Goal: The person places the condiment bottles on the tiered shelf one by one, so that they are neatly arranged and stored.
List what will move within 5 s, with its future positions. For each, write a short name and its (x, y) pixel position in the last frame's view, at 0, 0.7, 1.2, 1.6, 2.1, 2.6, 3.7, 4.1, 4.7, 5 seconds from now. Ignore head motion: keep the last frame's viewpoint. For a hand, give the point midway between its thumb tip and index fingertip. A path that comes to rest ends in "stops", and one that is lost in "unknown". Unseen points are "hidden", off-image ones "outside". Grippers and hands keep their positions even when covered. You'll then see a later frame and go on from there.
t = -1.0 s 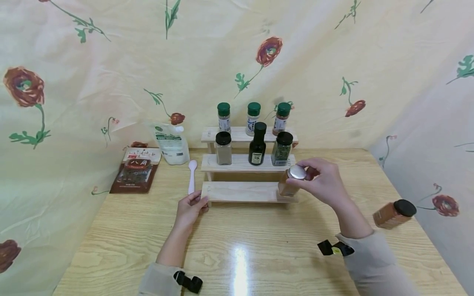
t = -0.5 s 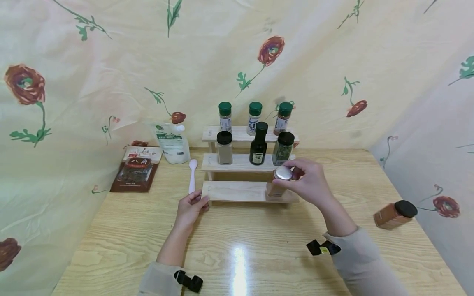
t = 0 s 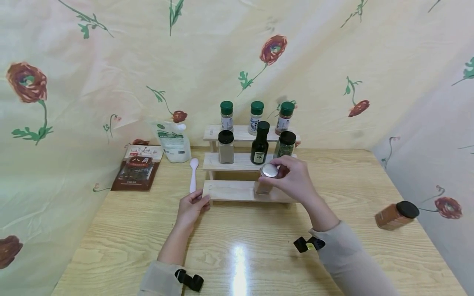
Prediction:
silver-lidded glass jar of brown spice: (266, 179) (245, 177) (237, 179) stops
right hand: (272, 173) (249, 172) (241, 172) (245, 173) (269, 178) (299, 184) (366, 192) (393, 195) (417, 205) (413, 206)

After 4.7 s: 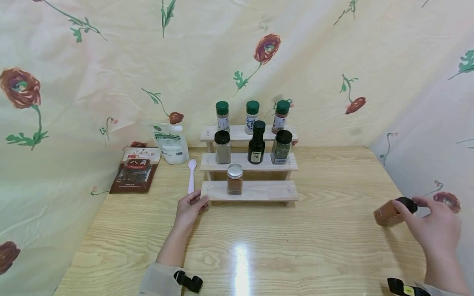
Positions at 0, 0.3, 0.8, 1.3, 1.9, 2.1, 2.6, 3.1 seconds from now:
black-lidded jar of orange-red spice: (394, 212) (394, 212) (390, 211) (370, 202) (344, 189) (337, 186) (315, 182) (293, 181)
right hand: (414, 201) (410, 202) (403, 203) (383, 194) (353, 184) (347, 180) (323, 179) (301, 179)

